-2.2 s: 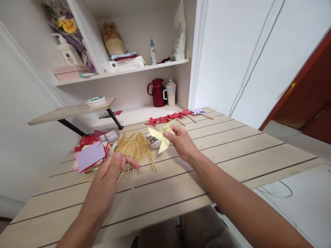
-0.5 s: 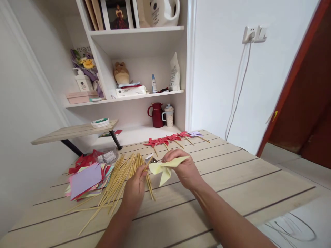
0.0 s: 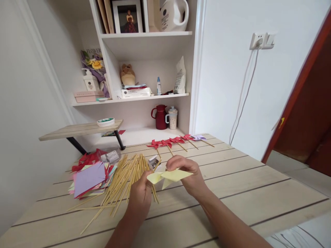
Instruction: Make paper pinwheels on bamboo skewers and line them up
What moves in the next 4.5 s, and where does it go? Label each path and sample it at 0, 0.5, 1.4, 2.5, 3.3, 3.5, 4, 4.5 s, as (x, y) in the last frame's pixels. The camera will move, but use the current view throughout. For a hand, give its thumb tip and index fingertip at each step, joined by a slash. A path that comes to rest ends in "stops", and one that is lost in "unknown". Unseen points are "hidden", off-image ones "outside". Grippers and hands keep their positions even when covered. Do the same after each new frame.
bamboo skewer: (155, 169) (161, 173) (162, 172) (158, 167) (157, 170) (156, 167) (158, 169) (159, 171)
left hand: (152, 178)/(156, 176) (157, 181)/(162, 179) (156, 182)/(162, 182) (155, 176)/(155, 175) (155, 178)/(158, 181) (154, 176)/(156, 179) (152, 176)/(156, 173) (151, 178)/(156, 173)

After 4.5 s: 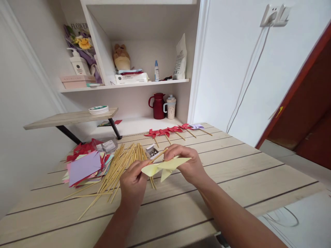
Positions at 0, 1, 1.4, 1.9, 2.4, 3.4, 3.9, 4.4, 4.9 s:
left hand: (147, 166)/(152, 162) (148, 169)/(154, 167) (148, 168)/(153, 166) (148, 168)/(154, 166) (147, 169)/(153, 166) (151, 169)/(156, 169) (150, 169)/(155, 168) (150, 169)/(155, 173) (151, 170)/(155, 172)

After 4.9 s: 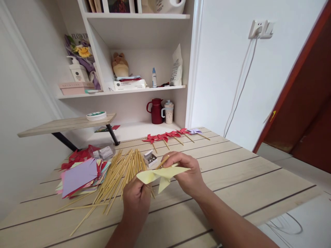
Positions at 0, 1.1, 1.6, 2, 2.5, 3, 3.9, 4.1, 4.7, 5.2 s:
left hand: (149, 178)/(154, 180) (150, 177)/(155, 179) (149, 177)/(155, 175) (152, 178)/(157, 177) (154, 177)/(158, 176) (154, 176)/(157, 186) (155, 175)/(157, 187) (157, 175)/(158, 188) stops

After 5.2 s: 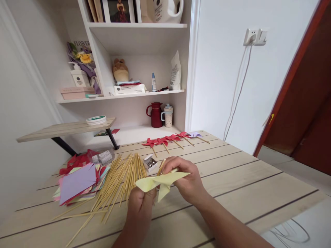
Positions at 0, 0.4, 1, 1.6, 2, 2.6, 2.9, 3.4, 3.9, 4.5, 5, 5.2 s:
bamboo skewer: (159, 172) (159, 172) (161, 174) (160, 174) (160, 175) (160, 176) (160, 175) (149, 170) (157, 173) stops
left hand: (156, 182)/(159, 195) (154, 182)/(157, 193) (149, 189)/(156, 182) (153, 184)/(155, 199) (154, 185)/(158, 192) (150, 188)/(156, 184) (154, 184)/(157, 185) (149, 172)/(153, 177) (155, 181)/(156, 180) (155, 182)/(157, 184) (155, 183)/(156, 193) (155, 184)/(150, 204)

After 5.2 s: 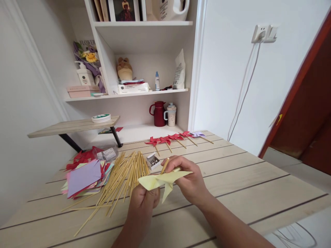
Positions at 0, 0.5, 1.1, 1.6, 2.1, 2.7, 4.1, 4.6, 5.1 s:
yellow paper pinwheel: (165, 180) (164, 182) (164, 182) (164, 183) (164, 185) (163, 185) (144, 161) (129, 157) (146, 151)
bamboo skewer: (162, 172) (161, 172) (160, 173) (161, 173) (161, 176) (162, 176) (146, 179) (142, 180) (157, 171)
left hand: (159, 181)/(154, 200) (160, 182)/(161, 182) (160, 181)/(162, 183) (157, 184)/(161, 185) (157, 187)/(163, 186) (150, 190)/(158, 180) (145, 167)/(147, 177) (138, 163)/(137, 166) (153, 157)/(153, 156)
right hand: (166, 173)/(167, 174) (165, 175)/(167, 176) (165, 175)/(167, 176) (165, 177)/(166, 177) (166, 177)/(166, 179) (163, 176)/(171, 166) (183, 144)/(181, 138) (149, 174)/(148, 176) (154, 177)/(156, 174)

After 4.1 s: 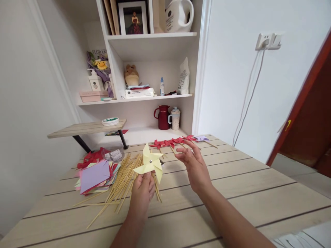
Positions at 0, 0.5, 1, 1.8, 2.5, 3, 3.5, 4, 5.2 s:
yellow paper pinwheel: (151, 162) (137, 158) (152, 153) (154, 146) (144, 158) (146, 156) (145, 156) (144, 158) (156, 146)
bamboo skewer: (152, 178) (148, 179) (162, 172) (163, 163) (155, 174) (155, 171) (154, 172) (155, 174) (163, 165)
left hand: (151, 167)/(153, 178) (145, 164)/(144, 167) (159, 158)/(159, 158) (141, 162)/(140, 154) (128, 161)/(134, 161) (129, 162)/(127, 153) (130, 161)/(131, 154) (132, 161)/(133, 156) (144, 163)/(144, 160)
right hand: (187, 148)/(185, 141) (155, 174)/(153, 176) (160, 177)/(161, 175) (161, 168)/(164, 171) (154, 179)/(160, 181) (154, 178)/(160, 180) (155, 179)/(160, 180) (154, 180)/(160, 182) (160, 169)/(164, 173)

